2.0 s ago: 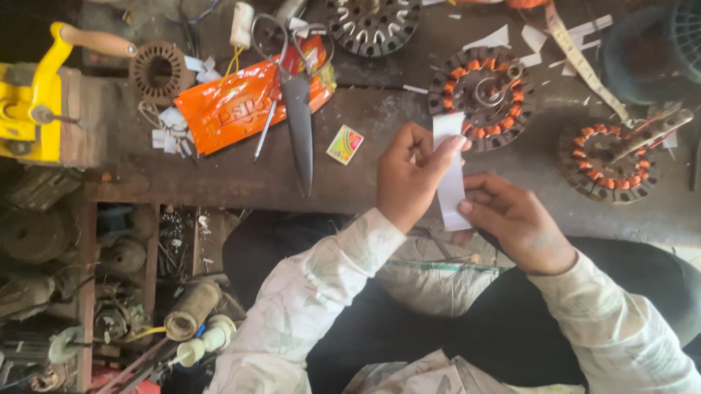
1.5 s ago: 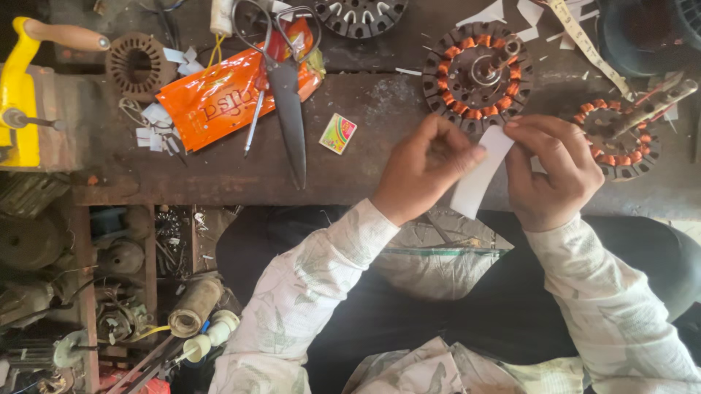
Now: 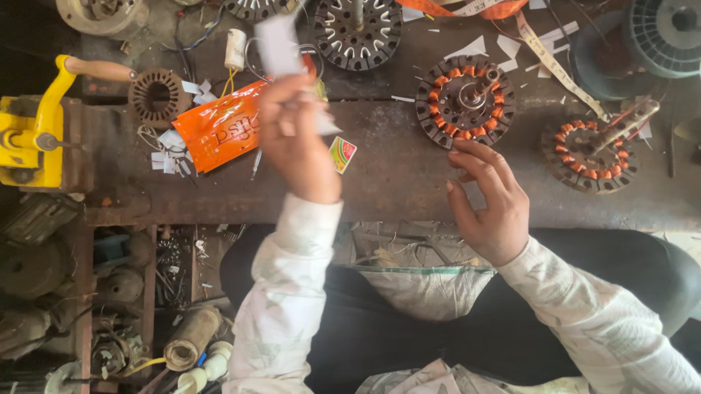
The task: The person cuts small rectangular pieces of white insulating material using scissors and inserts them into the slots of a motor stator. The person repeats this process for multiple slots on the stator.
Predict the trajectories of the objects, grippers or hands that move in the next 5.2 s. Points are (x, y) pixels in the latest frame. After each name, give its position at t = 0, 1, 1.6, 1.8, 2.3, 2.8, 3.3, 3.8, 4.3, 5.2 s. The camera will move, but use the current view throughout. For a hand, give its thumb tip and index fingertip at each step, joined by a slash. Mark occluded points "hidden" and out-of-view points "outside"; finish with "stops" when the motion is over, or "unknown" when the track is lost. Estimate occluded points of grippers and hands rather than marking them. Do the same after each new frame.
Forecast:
white insulating strip: (294, 74) (332, 79) (338, 95) (339, 95) (282, 65) (257, 65) (258, 51) (355, 62) (363, 89) (516, 181)
large black scissors: (294, 93) (294, 93) (294, 93) (294, 93) (287, 94) (282, 95) (359, 113) (441, 132) (454, 142) (532, 143)
left hand: (308, 98)/(301, 83) (343, 96)/(319, 74) (342, 97)/(325, 80) (344, 97)/(326, 78) (280, 57)/(266, 48) (227, 48)/(210, 36) (245, 46)/(220, 39) (352, 58)/(334, 60) (395, 100)/(372, 106) (506, 218)/(492, 178)
right hand: (455, 183)/(456, 155) (441, 190)/(442, 158) (432, 199)/(429, 170) (431, 199)/(428, 171) (429, 198)/(425, 171) (306, 96)/(289, 82) (335, 74)/(315, 63) (491, 174)/(451, 169) (523, 180)/(430, 171) (572, 159)/(510, 140)

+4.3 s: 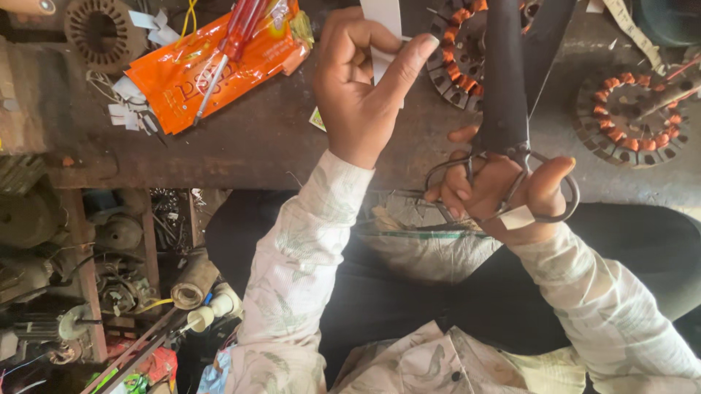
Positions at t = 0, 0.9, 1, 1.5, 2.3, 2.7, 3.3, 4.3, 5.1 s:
white insulating strip: (382, 27) (568, 165) (563, 171) (492, 244) (490, 104) (443, 61) outside outside outside
large black scissors: (506, 120) (600, 116) (594, 119) (672, 114) (647, 127) (585, 122) (485, 149) (460, 143) (459, 146)
left hand: (425, 45)/(393, 53) (545, 207)/(538, 158) (539, 205)/(533, 169) (453, 290)/(458, 248) (479, 141)/(493, 96) (455, 100)/(436, 81) (422, 57)/(415, 5) (420, 64)/outside (421, 65)/outside
right hand: (581, 167)/(457, 139) (643, 135)/(562, 102) (648, 142)/(560, 98) outside/(617, 95) (664, 186)/(590, 99) (545, 172)/(543, 97) (489, 214)/(449, 152) (446, 203)/(435, 151) (442, 202)/(435, 152)

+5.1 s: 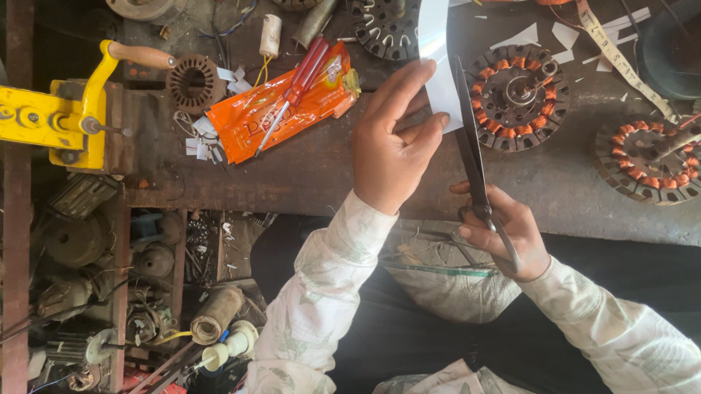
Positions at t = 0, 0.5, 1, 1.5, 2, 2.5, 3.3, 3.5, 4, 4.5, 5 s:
white insulating strip: (436, 57) (436, 56) (466, 74) (469, 78) (449, 96) (465, 109) (482, 136) (479, 135) (450, 131) (429, 57) (432, 57)
large black scissors: (476, 184) (474, 181) (490, 175) (491, 176) (478, 175) (487, 173) (498, 172) (495, 172) (483, 176) (475, 181) (473, 184)
left hand: (443, 118)/(433, 63) (443, 116)/(432, 61) (469, 139)/(463, 85) (474, 141)/(465, 85) (454, 120)/(439, 83) (472, 132)/(457, 95) (486, 155)/(477, 110) (482, 154)/(474, 109) (434, 134)/(442, 130) (428, 117)/(426, 77) (440, 130)/(423, 63)
right hand: (462, 235)/(455, 191) (458, 234)/(453, 191) (471, 226)/(467, 174) (471, 224)/(469, 176) (462, 231)/(456, 186) (468, 224)/(468, 200) (471, 216)/(464, 183) (468, 216)/(464, 180) (464, 225)/(463, 180) (457, 227)/(454, 179) (463, 238)/(451, 184)

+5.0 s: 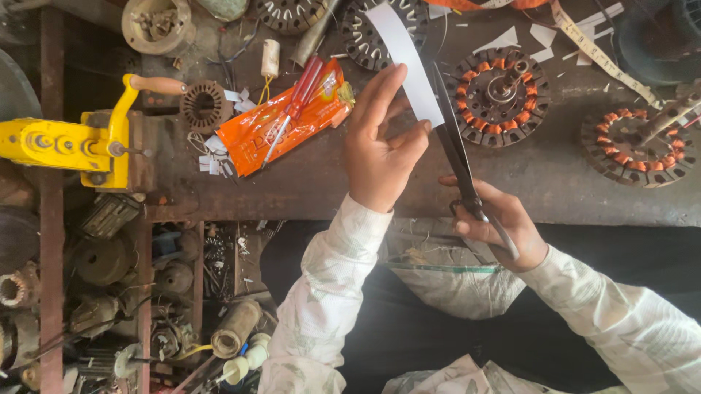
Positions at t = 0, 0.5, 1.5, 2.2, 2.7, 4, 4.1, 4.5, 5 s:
white insulating strip: (411, 63) (415, 62) (444, 75) (472, 92) (445, 109) (453, 129) (444, 127) (368, 91) (414, 117)
large black scissors: (463, 178) (464, 174) (476, 170) (489, 159) (470, 170) (476, 171) (473, 169) (445, 180) (435, 180)
left hand: (425, 130)/(402, 70) (429, 127)/(409, 74) (455, 143)/(439, 80) (475, 162)/(468, 100) (450, 132)/(436, 85) (457, 145)/(439, 90) (449, 142)/(431, 89) (373, 109)/(342, 80) (436, 118)/(416, 91)
right hand: (458, 231)/(443, 181) (459, 228)/(445, 182) (464, 219)/(457, 170) (473, 210)/(469, 183) (456, 224)/(454, 178) (456, 215)/(451, 186) (455, 215)/(451, 177) (460, 217)/(472, 167) (458, 203)/(458, 169)

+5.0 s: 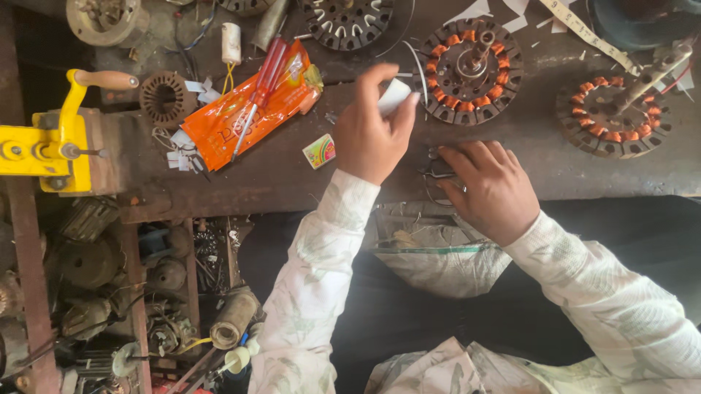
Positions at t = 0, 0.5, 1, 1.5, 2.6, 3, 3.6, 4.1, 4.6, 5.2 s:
white insulating strip: (392, 96) (415, 93) (279, 73) (427, 123) (428, 113) (394, 84) (323, 57) (303, 64) (365, 99) (492, 162)
large black scissors: (416, 162) (430, 145) (440, 152) stops
copper-wound stator with short shaft: (468, 71) (468, 71) (468, 71) (471, 67) (475, 112) (457, 96) (396, 65) stops
copper-wound stator with long shaft: (613, 114) (613, 114) (613, 114) (613, 114) (613, 114) (613, 114) (613, 114) (617, 109) (596, 114) (533, 174)
left hand: (415, 96)/(392, 67) (433, 88)/(417, 83) (303, 57)/(274, 37) (427, 121)/(438, 92) (436, 104)/(440, 78) (414, 76)/(410, 60) (349, 38)/(336, 27) (331, 48)/(313, 37) (372, 70)/(366, 58) (512, 182)/(525, 138)
right hand: (444, 185)/(442, 149) (444, 193)/(441, 158) (458, 172)/(461, 147) (503, 120)/(503, 91) (519, 104)/(526, 77) (509, 117)/(533, 71) (505, 120)/(522, 82) (627, 118)/(657, 121) (609, 93)/(639, 106) (538, 107)/(521, 129)

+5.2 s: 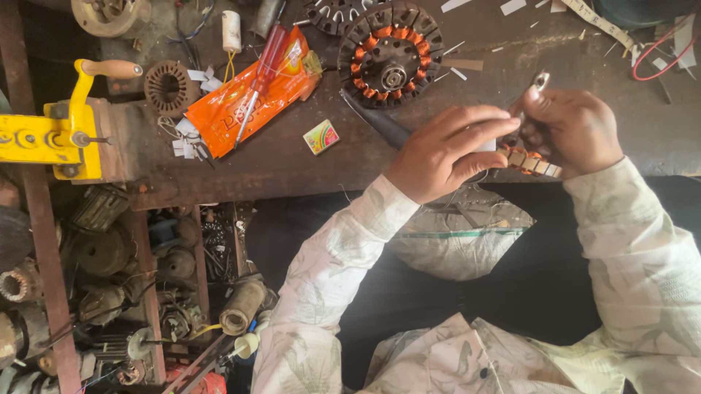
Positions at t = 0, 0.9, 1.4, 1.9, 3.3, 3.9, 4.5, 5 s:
white insulating strip: (484, 146) (445, 98) (446, 95) (462, 108) (453, 119) (383, 107) (409, 46) (431, 43)
large black scissors: (400, 137) (400, 137) (400, 137) (400, 137) (400, 137) (410, 161) (441, 196) (440, 189)
copper-wound stator with long shaft: (528, 156) (494, 104) (495, 99) (500, 96) (496, 104) stops
left hand: (505, 165)/(516, 119) (465, 89)/(457, 76) (470, 94)/(466, 71) (478, 109)/(480, 69) (460, 118)/(476, 87) (400, 93)/(393, 85) (357, 78)/(342, 65) (360, 69)/(355, 51)
right hand: (534, 89)/(518, 112) (552, 85)/(550, 73) (523, 111)/(524, 94) (522, 112)/(525, 96) (528, 120)/(523, 99) (439, 183)/(438, 167) (469, 233)/(466, 183) (470, 247)/(438, 208)

